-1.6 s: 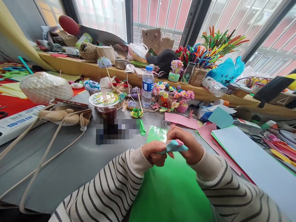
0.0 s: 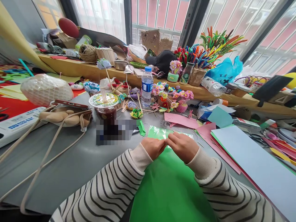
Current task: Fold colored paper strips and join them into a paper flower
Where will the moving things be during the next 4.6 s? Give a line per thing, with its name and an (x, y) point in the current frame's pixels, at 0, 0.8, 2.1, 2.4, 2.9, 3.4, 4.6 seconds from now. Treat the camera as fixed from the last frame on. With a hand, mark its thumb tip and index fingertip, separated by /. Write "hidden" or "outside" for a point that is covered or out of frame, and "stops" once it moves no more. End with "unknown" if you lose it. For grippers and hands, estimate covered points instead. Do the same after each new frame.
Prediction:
folded blue and pink paper bundle: (166, 142) (163, 137) (162, 136) (163, 136) (165, 134) stops
left hand: (166, 144)/(162, 145) (163, 137)/(159, 138) (158, 137)/(158, 137) (158, 137)/(158, 138) (160, 136)/(160, 134) stops
right hand: (168, 140)/(168, 145) (167, 137)/(165, 141) (164, 139)/(163, 142) (164, 140)/(162, 142) (164, 137)/(163, 142) (165, 136)/(163, 139) (161, 140)/(164, 142)

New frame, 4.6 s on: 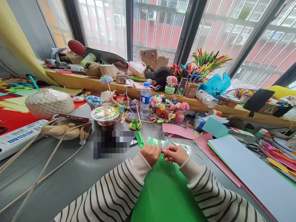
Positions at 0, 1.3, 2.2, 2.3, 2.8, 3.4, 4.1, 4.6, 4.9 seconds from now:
folded blue and pink paper bundle: (165, 144) (161, 150) (165, 144) (166, 144) (166, 145) (164, 151) (170, 169) (169, 169) (173, 163)
left hand: (159, 148)/(161, 145) (160, 152)/(162, 156) (161, 148)/(161, 144) (161, 148)/(162, 144) (162, 150)/(163, 145) (163, 152)/(160, 154) (164, 165)/(164, 176) (162, 166)/(164, 177) (166, 161)/(168, 167)
right hand: (160, 151)/(163, 154) (160, 156)/(162, 160) (164, 147)/(162, 155) (164, 147)/(162, 154) (163, 152)/(164, 154) (166, 150)/(167, 156) (163, 159)/(165, 163) (167, 165)/(159, 162) (167, 155)/(164, 152)

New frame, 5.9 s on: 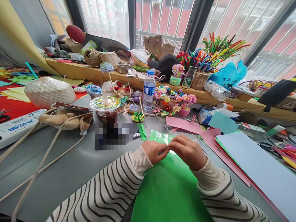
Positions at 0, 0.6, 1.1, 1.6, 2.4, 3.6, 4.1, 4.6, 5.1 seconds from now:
folded blue and pink paper bundle: (166, 149) (165, 146) hidden hidden hidden (170, 139) stops
left hand: (168, 151)/(165, 152) (165, 148)/(161, 151) (164, 150)/(160, 154) (163, 149)/(159, 152) (163, 144)/(161, 145) (167, 142)/(165, 140) (167, 144)/(164, 142) stops
right hand: (170, 146)/(168, 147) (167, 145)/(166, 146) (166, 148)/(167, 149) (167, 146)/(167, 149) (168, 141)/(166, 145) (170, 139)/(171, 144) (173, 142)/(171, 143) (172, 143)/(171, 145) (173, 139)/(172, 141)

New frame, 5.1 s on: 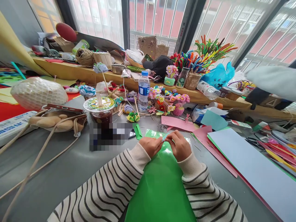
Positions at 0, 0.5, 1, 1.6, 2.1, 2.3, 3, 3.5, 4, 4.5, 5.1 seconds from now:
left hand: (162, 143)/(161, 141) (162, 142)/(161, 140) (162, 142)/(160, 140) (162, 143)/(160, 140) (162, 143)/(160, 143) (162, 145)/(160, 144) (161, 143)/(160, 141) (161, 143)/(160, 139) (161, 142)/(158, 142) (163, 141)/(162, 134) (166, 140)/(163, 137)
right hand: (167, 138)/(166, 140) (165, 139)/(164, 140) (164, 140)/(165, 142) (165, 139)/(165, 144) (165, 144)/(162, 141) (166, 143)/(162, 143) (165, 141)/(164, 144) (166, 140)/(164, 143) (164, 140)/(165, 145) (167, 138)/(165, 140) (169, 139)/(166, 140)

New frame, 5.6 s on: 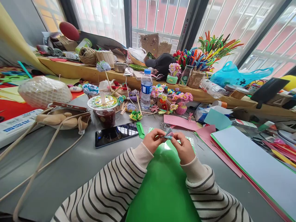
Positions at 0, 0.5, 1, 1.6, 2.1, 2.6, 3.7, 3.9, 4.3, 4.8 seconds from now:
folded blue and pink paper bundle: (168, 134) (165, 140) (165, 138) (171, 141) (170, 142) (171, 144) (163, 140) (164, 139) (170, 140) (163, 137)
left hand: (169, 138)/(166, 137) (163, 131)/(169, 135) (169, 140)/(165, 133) (167, 140)/(170, 139) (165, 140)/(170, 139) (165, 141)/(171, 141) (168, 143)/(166, 137) (169, 143)/(166, 137) (165, 140)/(169, 138) (168, 141)/(166, 137)

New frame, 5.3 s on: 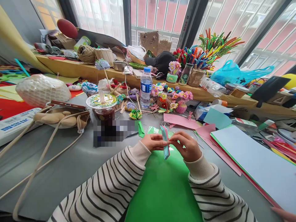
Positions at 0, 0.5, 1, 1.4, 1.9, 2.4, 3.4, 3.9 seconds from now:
folded blue and pink paper bundle: (165, 142) (165, 142) (165, 141) (165, 136) (170, 144) (166, 138) (166, 136) (173, 146)
left hand: (169, 144)/(167, 140) (169, 144)/(167, 139) (170, 145)/(167, 139) (168, 140)/(167, 136) (166, 139)/(173, 139) (164, 136)/(167, 139) (172, 141)/(167, 137) (165, 142)/(172, 142)
right hand: (171, 140)/(168, 142) (171, 140)/(168, 142) (170, 140)/(168, 142) (171, 137)/(168, 140) (168, 134)/(168, 140) (168, 133)/(169, 140) (172, 136)/(169, 140) (169, 136)/(171, 142)

